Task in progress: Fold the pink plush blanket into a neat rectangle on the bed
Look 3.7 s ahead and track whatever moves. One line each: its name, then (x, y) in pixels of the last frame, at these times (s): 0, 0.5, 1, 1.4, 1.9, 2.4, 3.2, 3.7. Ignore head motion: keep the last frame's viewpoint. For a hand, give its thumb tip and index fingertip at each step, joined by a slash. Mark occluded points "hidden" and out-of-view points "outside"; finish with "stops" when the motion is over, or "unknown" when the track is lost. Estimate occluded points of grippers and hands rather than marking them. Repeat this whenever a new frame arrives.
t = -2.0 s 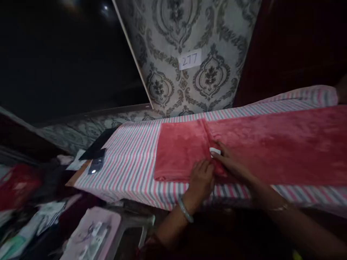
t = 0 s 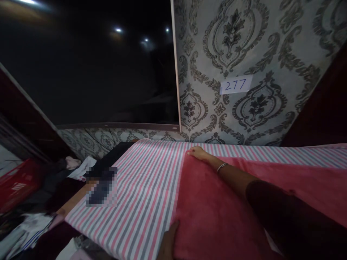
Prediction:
pink plush blanket: (255, 209) (296, 225) (344, 225) (346, 227) outside stops
right hand: (187, 153)/(192, 156) (220, 152)/(216, 147) (240, 167)/(242, 160) (246, 165)/(245, 156) (224, 174)/(226, 157) unknown

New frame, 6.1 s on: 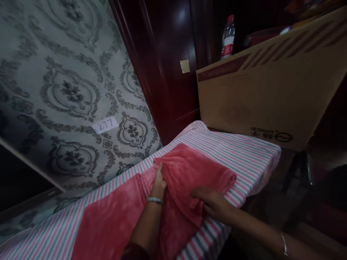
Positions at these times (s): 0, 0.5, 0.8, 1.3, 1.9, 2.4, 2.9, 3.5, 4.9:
pink plush blanket: (165, 199) (160, 209) (161, 207) (159, 208) (159, 208) (159, 208) (159, 208) (159, 208) (178, 187)
left hand: (165, 161)/(167, 160) (152, 165)/(152, 165) (153, 165)/(150, 165) (163, 165)/(155, 158) (167, 169)/(158, 164) (183, 190)/(178, 174) (186, 205)/(184, 189) outside (157, 143)/(159, 140)
right hand: (203, 203)/(189, 198) (197, 225)/(179, 220) (197, 228)/(176, 219) (175, 161)/(171, 153) (176, 160)/(174, 154) (190, 172)/(186, 162) (195, 178)/(190, 167) (183, 192)/(177, 182) (182, 197)/(186, 177)

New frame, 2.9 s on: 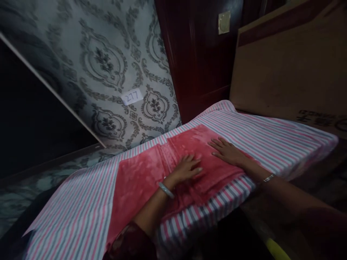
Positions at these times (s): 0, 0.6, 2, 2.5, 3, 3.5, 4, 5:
pink plush blanket: (173, 170) (173, 170) (195, 156) (199, 159) (206, 152) (204, 159) (201, 155) (160, 172)
left hand: (201, 171)/(200, 160) (118, 214)/(112, 206) (180, 114)/(181, 112) (193, 122)/(190, 120) unknown
right hand: (212, 153)/(208, 143) (200, 161)/(194, 153) (201, 162)/(206, 148) (239, 149)/(233, 149) (244, 152)/(239, 150) (245, 147)/(244, 142) (237, 154)/(230, 148) (203, 170)/(194, 168)

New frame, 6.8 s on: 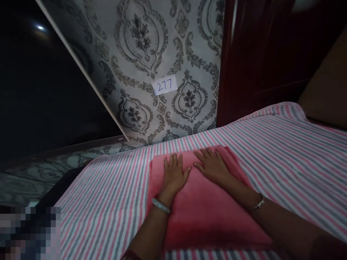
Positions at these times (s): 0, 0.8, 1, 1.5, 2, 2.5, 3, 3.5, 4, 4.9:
pink plush blanket: (198, 195) (198, 195) (198, 195) (198, 195) (198, 195) (198, 195) (198, 195) (198, 195) (202, 199) outside
left hand: (190, 167)/(182, 155) (167, 163)/(160, 158) (163, 170)/(155, 163) (198, 220)/(189, 191) unknown
right hand: (196, 162)/(195, 152) (197, 162)/(195, 152) (201, 165)/(198, 154) (210, 218)/(201, 192) (194, 168)/(189, 157) (214, 144)/(209, 147) (222, 201)/(216, 180) (260, 233)/(249, 201) (274, 235)/(255, 209) (284, 118)/(269, 107)

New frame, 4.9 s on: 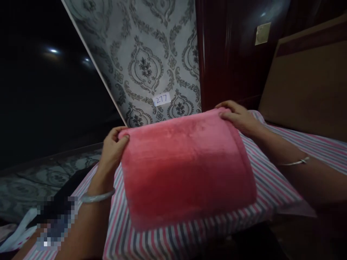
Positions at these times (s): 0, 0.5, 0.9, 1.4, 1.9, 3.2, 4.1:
pink plush blanket: (187, 170) (191, 188) stops
right hand: (219, 116)/(215, 111) (201, 142)/(202, 148) (185, 156)/(184, 151) (189, 156)/(186, 152) (202, 154)/(200, 148) (207, 178)/(200, 172) (259, 183)/(254, 183)

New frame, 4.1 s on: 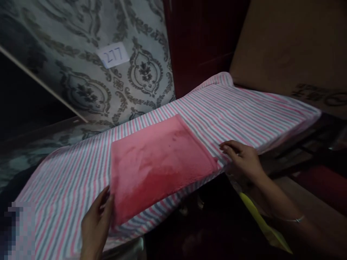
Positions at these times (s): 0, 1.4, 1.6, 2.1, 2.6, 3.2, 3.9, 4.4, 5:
pink plush blanket: (157, 165) (167, 153) (168, 155) (166, 152) (166, 152) (166, 151) (161, 151) (164, 151) (164, 154)
left hand: (114, 194)/(109, 188) (160, 163)/(160, 153) (213, 158)/(218, 149) (195, 155)/(210, 157) (199, 153)/(213, 154) (198, 153)/(210, 156) (194, 151)/(206, 152) (203, 154)/(214, 153) (195, 148)/(193, 134)
right hand: (223, 146)/(218, 147) (215, 159)/(209, 158) (215, 160)/(209, 158) (219, 157)/(210, 154) (209, 153)/(201, 151) unknown

